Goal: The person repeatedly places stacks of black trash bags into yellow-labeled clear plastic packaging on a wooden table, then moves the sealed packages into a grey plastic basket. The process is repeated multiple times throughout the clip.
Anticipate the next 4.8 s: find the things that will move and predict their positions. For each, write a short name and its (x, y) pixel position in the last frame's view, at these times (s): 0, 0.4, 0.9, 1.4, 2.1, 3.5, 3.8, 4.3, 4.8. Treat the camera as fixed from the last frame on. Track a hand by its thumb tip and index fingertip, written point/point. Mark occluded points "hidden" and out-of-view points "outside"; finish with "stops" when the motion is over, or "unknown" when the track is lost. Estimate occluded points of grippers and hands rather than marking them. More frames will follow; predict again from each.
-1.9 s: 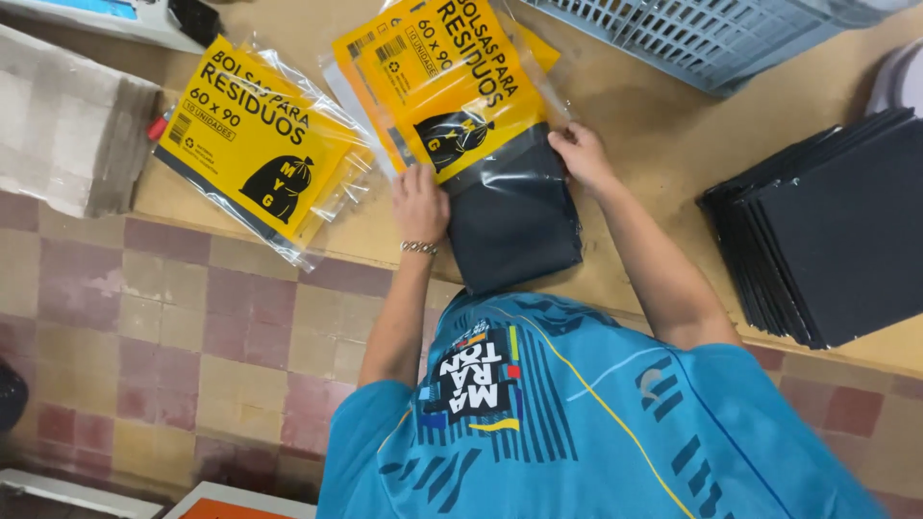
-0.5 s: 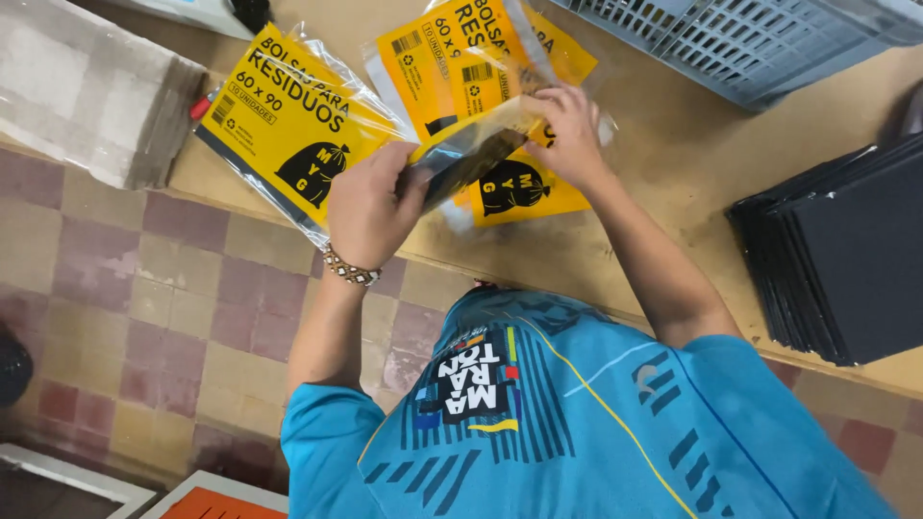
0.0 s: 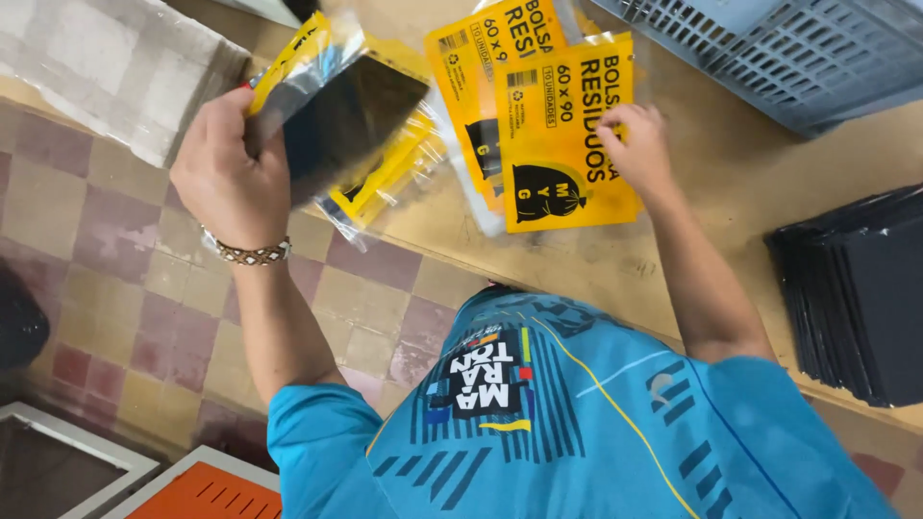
yellow-labeled clear package: (339, 108) (333, 120) (336, 129) stops
yellow-labeled clear package: (565, 137) (565, 133) (548, 108) (551, 110) (534, 115) (540, 98) (538, 89) stops
folded black trash bags: hidden (871, 271) outside (729, 259) (683, 237) (642, 237) (618, 227) (634, 232) (583, 230)
left hand: (267, 105)/(261, 104) (410, 188)/(378, 163) (559, 168)/(545, 117) (670, 205)/(675, 200) (552, 199)/(549, 183) (566, 168)/(563, 168) (567, 175)/(558, 152) (547, 158)/(541, 154) (562, 160)/(556, 139)
right hand: (605, 125)/(602, 130) (823, 277)/(880, 257) (865, 301)/(870, 278) (657, 283)/(651, 274) (736, 247)/(732, 239) (686, 236)/(684, 241) (657, 219)/(656, 221) (680, 229)/(680, 230) (613, 213)/(611, 214)

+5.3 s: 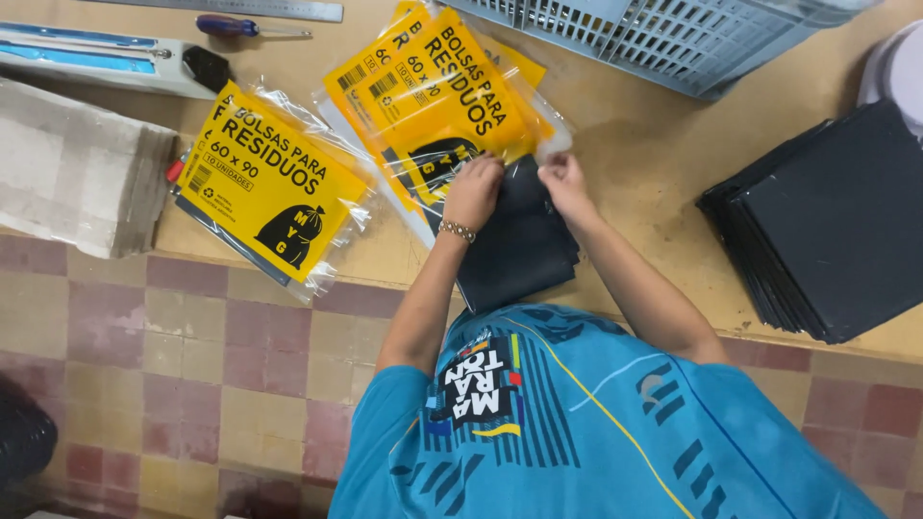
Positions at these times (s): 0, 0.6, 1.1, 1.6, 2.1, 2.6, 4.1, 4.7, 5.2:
yellow-labeled clear package: (454, 112) (483, 174) (475, 168) (399, 159) (264, 186) stops
folded black trash bags: (516, 238) (520, 259) hidden hidden hidden hidden hidden hidden hidden
yellow-labeled clear package: hidden hidden hidden (487, 160) (483, 156) (491, 147) (470, 119) (461, 111) (456, 111)
folded black trash bags: hidden hidden hidden hidden hidden (822, 210) (596, 248) (591, 219) (589, 223)
left hand: (501, 176)/(500, 175) (457, 287)/(458, 276) (480, 264)/(470, 223) (332, 213)/(319, 183) (278, 232)/(273, 221) (457, 147)/(447, 107) (507, 168)/(503, 153) (507, 161)/(508, 165) (504, 165)/(501, 168)
right hand: (537, 169)/(549, 156) (572, 233)/(574, 234) (497, 243)/(492, 254) (470, 166)/(478, 125) (535, 159)/(544, 131) (775, 258)/(798, 235) (628, 241)/(635, 230) (629, 230)/(633, 214) (625, 234)/(627, 226)

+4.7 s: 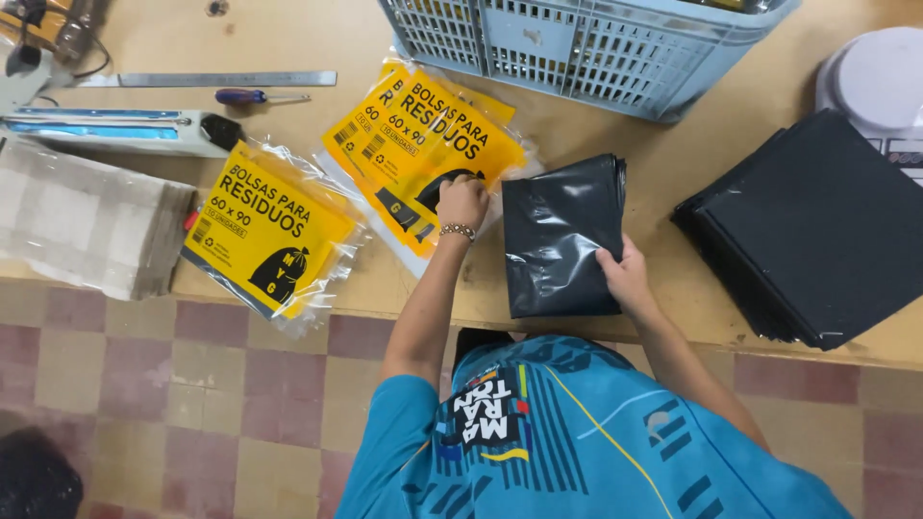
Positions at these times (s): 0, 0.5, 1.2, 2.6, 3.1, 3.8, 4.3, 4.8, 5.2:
yellow-labeled clear package: (440, 151) (436, 151) (441, 151) (417, 221) (224, 250) (260, 246) stops
folded black trash bags: (564, 238) (556, 239) (515, 244) hidden hidden hidden hidden hidden hidden
yellow-labeled clear package: hidden hidden hidden (371, 165) (371, 165) (371, 165) (400, 156) stops
folded black trash bags: hidden hidden hidden hidden hidden (742, 221) (663, 229) (569, 276) (572, 279)
left hand: (482, 191)/(484, 195) (480, 195)/(478, 198) (484, 197)/(475, 187) (398, 304)/(356, 250) (104, 285)/(111, 276) (418, 259)/(411, 244) (451, 216)/(454, 207) (447, 203)/(444, 201) (450, 209)/(443, 203)
right hand: (600, 245)/(603, 231) (590, 247)/(591, 239) (535, 242)/(533, 222) (437, 254)/(437, 262) unknown

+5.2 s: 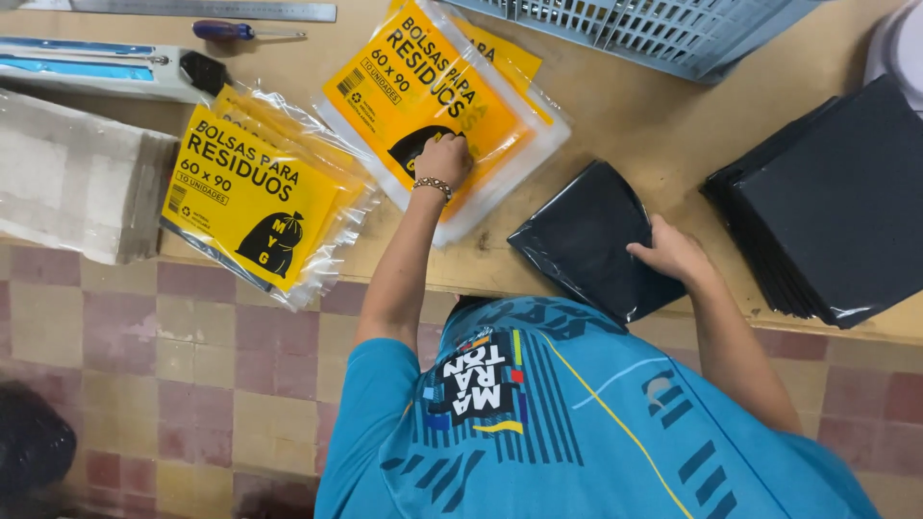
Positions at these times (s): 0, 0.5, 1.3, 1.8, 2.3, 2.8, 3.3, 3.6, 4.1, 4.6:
yellow-labeled clear package: (425, 101) (429, 103) (415, 102) (432, 128) (460, 190) (304, 171) (258, 188) (257, 201) stops
folded black trash bags: (598, 242) (590, 218) (494, 223) (490, 234) (479, 252) (279, 198) hidden hidden hidden hidden
yellow-labeled clear package: hidden hidden hidden hidden hidden (347, 153) (347, 153) (347, 153) (389, 123) (396, 121)
folded black trash bags: hidden hidden hidden hidden hidden hidden hidden (772, 207) (575, 235) (582, 246)
left hand: (471, 163)/(463, 156) (466, 156)/(466, 158) (469, 161)/(469, 161) (425, 241)/(421, 228) (439, 281)/(414, 256) (171, 220)/(182, 195) (301, 227)/(289, 223) (415, 215)/(410, 204) (480, 191)/(468, 178) (466, 161)/(470, 158)
right hand: (630, 245)/(645, 232) (629, 218)/(631, 217) (516, 182)/(524, 165) (528, 172)/(536, 184) (530, 223)/(532, 239) (645, 172)/(639, 159) (792, 234)/(808, 243) (716, 222)/(718, 218) (602, 238)/(624, 197) (613, 248)/(641, 233)

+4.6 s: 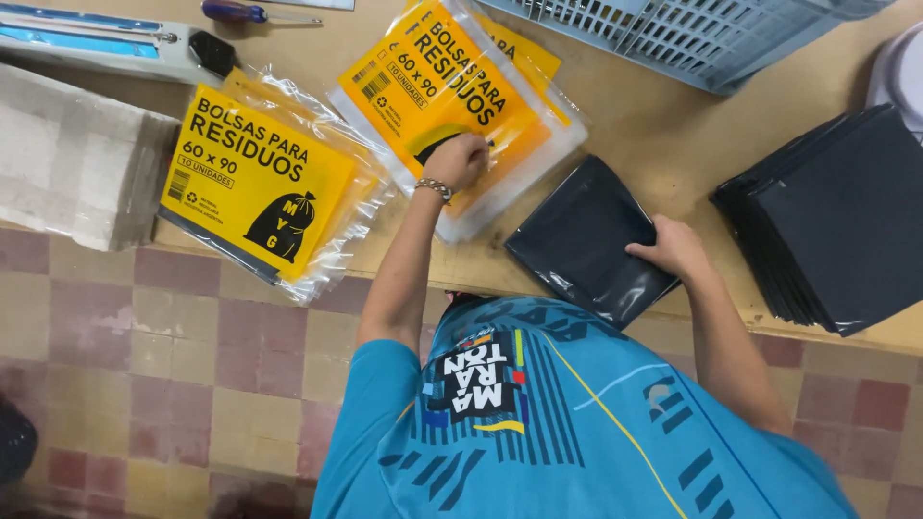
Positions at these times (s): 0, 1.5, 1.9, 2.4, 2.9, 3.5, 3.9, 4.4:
folded black trash bags: (594, 245) (607, 229) (587, 227) (548, 228) (593, 224) (578, 230) (548, 226) (597, 225)
left hand: (484, 155)/(489, 152) (515, 174)/(500, 180) (495, 170)/(495, 171) (516, 177)/(496, 166) (496, 172)/(491, 171) (489, 166)/(490, 169) (499, 168)/(490, 164) (491, 170)/(490, 171)
right hand: (626, 247)/(653, 234) (648, 245)/(654, 241) (627, 239)/(633, 236) (586, 238)/(591, 232) (634, 237)/(641, 232) (619, 242)/(624, 237) (586, 235)/(590, 227) (642, 238)/(645, 229)

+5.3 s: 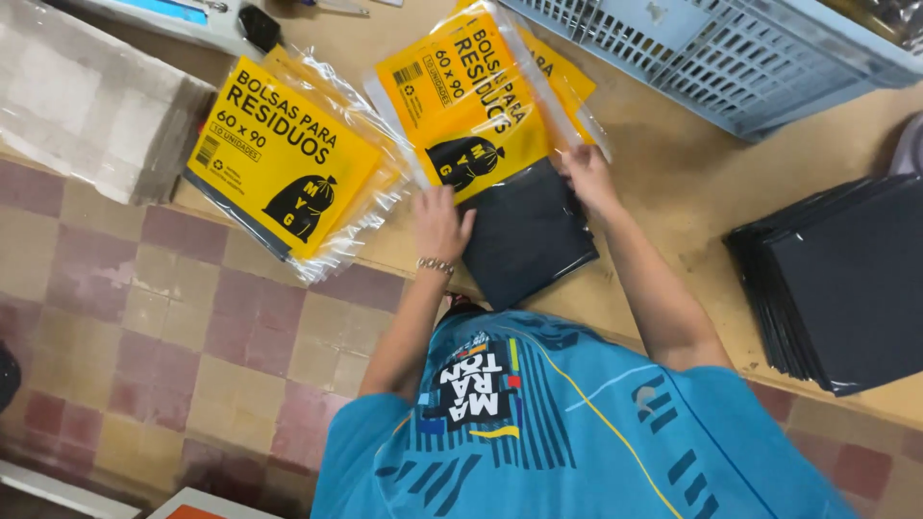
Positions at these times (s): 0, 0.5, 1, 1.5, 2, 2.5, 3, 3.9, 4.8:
yellow-labeled clear package: (469, 108) (503, 172) (501, 213) (239, 305) (266, 153) (293, 163) (275, 170) (322, 203) (321, 194)
folded black trash bags: (522, 234) (530, 265) (464, 263) hidden hidden hidden hidden hidden hidden
pile of filled yellow packages: (296, 166) (296, 166) (296, 166) (296, 166) (296, 166) (310, 172) (294, 180) (329, 206) (328, 197)
left hand: (472, 212)/(453, 190) (468, 274)/(464, 267) (415, 276)/(413, 282) (352, 172)/(374, 134) (223, 125)/(212, 105) (249, 120)/(230, 113) (242, 129)/(243, 130) (292, 242)/(299, 261) (309, 195)/(300, 188)
right hand: (562, 152)/(569, 153) (587, 225)/(589, 229) (603, 201)/(602, 203) (260, 276)/(303, 294) (343, 143)/(346, 161) (286, 207)/(334, 209) (250, 186)/(302, 196) (383, 195)/(420, 184) (316, 231)/(353, 223)

